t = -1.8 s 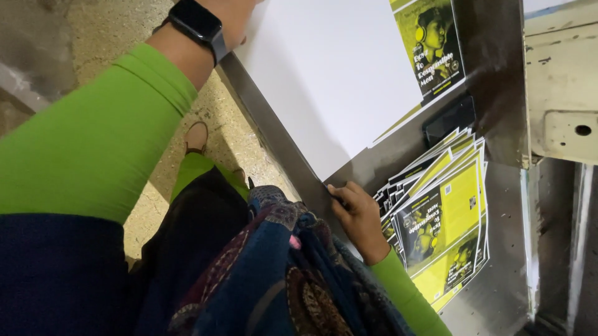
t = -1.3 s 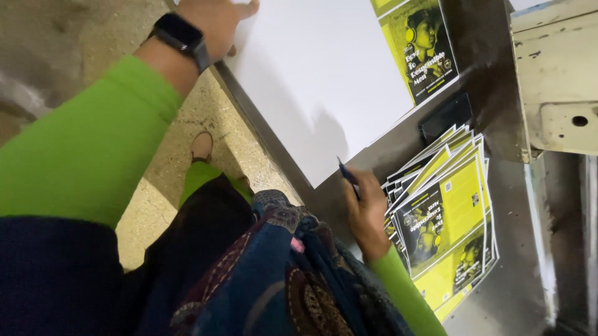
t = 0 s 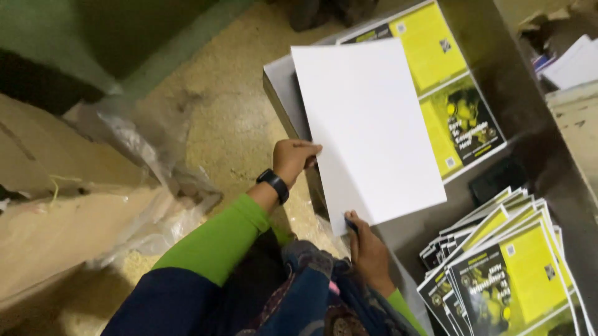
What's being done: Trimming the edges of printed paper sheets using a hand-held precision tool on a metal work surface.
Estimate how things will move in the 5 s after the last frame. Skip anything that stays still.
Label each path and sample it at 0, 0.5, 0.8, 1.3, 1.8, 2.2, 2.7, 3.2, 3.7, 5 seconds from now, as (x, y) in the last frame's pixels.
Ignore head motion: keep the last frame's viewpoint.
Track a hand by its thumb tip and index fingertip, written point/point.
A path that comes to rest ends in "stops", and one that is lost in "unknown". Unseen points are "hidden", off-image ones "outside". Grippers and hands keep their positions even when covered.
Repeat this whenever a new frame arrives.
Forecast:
blue craft knife: (351, 226) (352, 227) (352, 225) (356, 221) (367, 231) (426, 237) (511, 241) (537, 237) outside (361, 148)
yellow and black printed sheet with white back: (366, 133) (370, 139) (367, 134) (367, 134) (365, 132) (339, 68) (362, 93) (420, 141) (410, 119) (382, 115)
thin trimmed strip: hidden (293, 45) outside outside hidden hidden hidden hidden hidden hidden
left hand: (322, 147)/(318, 151) (297, 51)/(291, 52) (229, 1)/(230, 26) (271, 89)/(272, 86) (333, 194)/(326, 191) (292, 166)/(289, 150) (293, 172)/(294, 171) (320, 174)/(328, 150) (289, 93)/(295, 87) (304, 71)/(282, 33)
right hand: (349, 232)/(350, 216) (346, 240)/(346, 220) (349, 236)/(351, 220) (357, 228)/(353, 217) (368, 235)/(367, 222) (422, 244)/(423, 234) (487, 235)/(498, 223) (504, 223)/(513, 238) (588, 268)/outside (362, 154)/(361, 138)

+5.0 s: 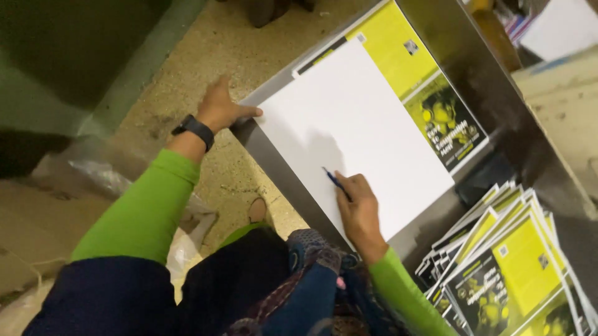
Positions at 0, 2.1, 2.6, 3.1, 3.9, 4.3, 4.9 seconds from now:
blue craft knife: (336, 183) (363, 261) (375, 277) (370, 241) (343, 255) (347, 263) (346, 260)
yellow and black printed sheet with white back: (353, 140) hidden hidden (352, 166) (348, 163) (349, 172) (348, 176)
right hand: (338, 190)/(335, 172) (360, 265)/(357, 258) (373, 280)/(368, 271) (367, 244)/(368, 229) (343, 263)/(343, 256) stops

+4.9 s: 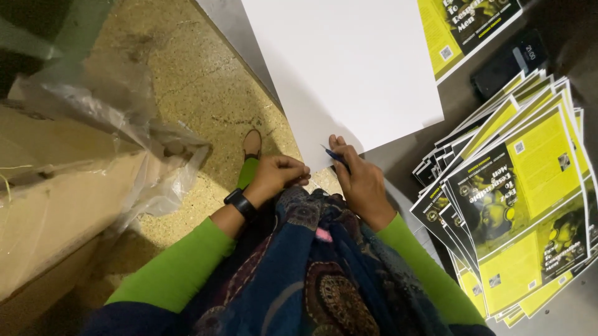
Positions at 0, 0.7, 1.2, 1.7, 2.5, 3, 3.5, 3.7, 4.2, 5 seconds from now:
blue craft knife: (336, 157) (335, 157) (356, 183) outside outside outside outside outside (561, 273) (509, 200)
yellow and black printed sheet with white back: (341, 51) (344, 46) (345, 49) (545, 40) (569, 189) (481, 193) (516, 222) (493, 220) (492, 221) (536, 221)
left hand: (307, 170)/(307, 168) (268, 121)/(256, 109) (302, 146)/(298, 141) (252, 84)/(240, 70) outside outside (423, 227)/(434, 186) (346, 231)/(347, 189) (345, 73)/(379, 24) (351, 73)/(371, 46)
right hand: (335, 162)/(334, 156) (334, 163)/(334, 156) (349, 173)/(351, 157) outside outside (573, 274)/(587, 277) outside (576, 276)/(580, 278) (545, 263)/(552, 270) (521, 223)/(528, 210)

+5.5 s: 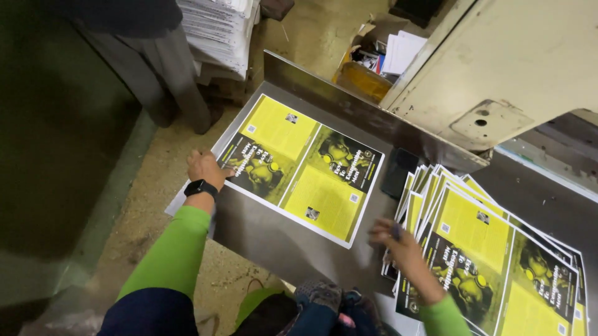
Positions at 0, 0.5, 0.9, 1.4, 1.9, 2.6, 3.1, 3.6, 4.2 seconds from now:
blue craft knife: (396, 231) (377, 230) (382, 223) (393, 222) (398, 237) (399, 236) (390, 229) (425, 229) (495, 249)
yellow and black printed sheet with white back: (299, 166) (299, 166) (304, 166) (306, 166) (318, 160) (297, 175) (272, 177) (300, 170) (381, 179)
left hand: (234, 171)/(209, 159) (230, 173)/(214, 162) (224, 165)/(220, 160) (219, 159)/(217, 157) (222, 157)/(215, 155) (196, 178)/(199, 172) (172, 194)/(170, 189) (173, 193)/(168, 187) (242, 193)/(239, 189)
right hand: (382, 234)/(379, 222) (357, 225)/(366, 223) (361, 223)/(375, 222) (375, 218)/(380, 224) (380, 226)/(388, 226) (377, 228)/(387, 227) (369, 222)/(374, 222) (402, 223)/(401, 221) (465, 243)/(471, 237)

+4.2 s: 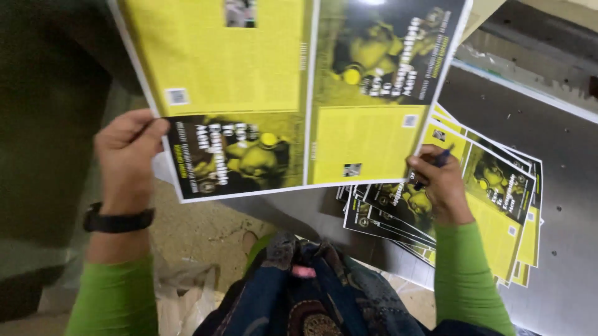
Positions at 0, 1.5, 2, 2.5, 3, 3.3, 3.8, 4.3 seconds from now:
blue craft knife: (439, 161) hidden hidden hidden (254, 154) (241, 149) (217, 139) (218, 145)
yellow and black printed sheet with white back: (310, 98) (476, 198) (463, 197) (445, 195) stops
small bunch of yellow and black printed sheets: (257, 162) (257, 162) (257, 162) (264, 107) stops
left hand: (164, 124)/(159, 119) (195, 102)/(195, 98) (188, 126)/(166, 115) (186, 122)/(181, 119) (186, 123)/(179, 124) (184, 121)/(184, 124) (183, 118)/(188, 122) (186, 117)/(189, 121)
right hand: (412, 159)/(417, 152) (497, 271)/(495, 258) unknown

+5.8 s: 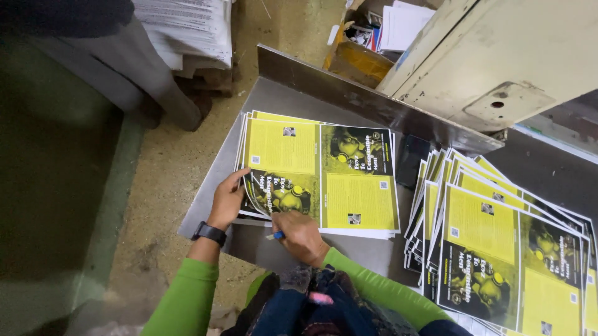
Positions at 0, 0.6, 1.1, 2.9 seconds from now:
blue craft knife: (277, 235) (368, 202) (413, 212) (502, 233)
small bunch of yellow and black printed sheets: (320, 175) (307, 173) (294, 187) (356, 212)
left hand: (243, 183)/(243, 163) (221, 192)/(218, 177) (190, 224)/(190, 209) (224, 305)/(208, 310)
right hand: (272, 228)/(274, 224) (354, 202)/(360, 186) (384, 210)/(391, 206) (465, 235)/(466, 223)

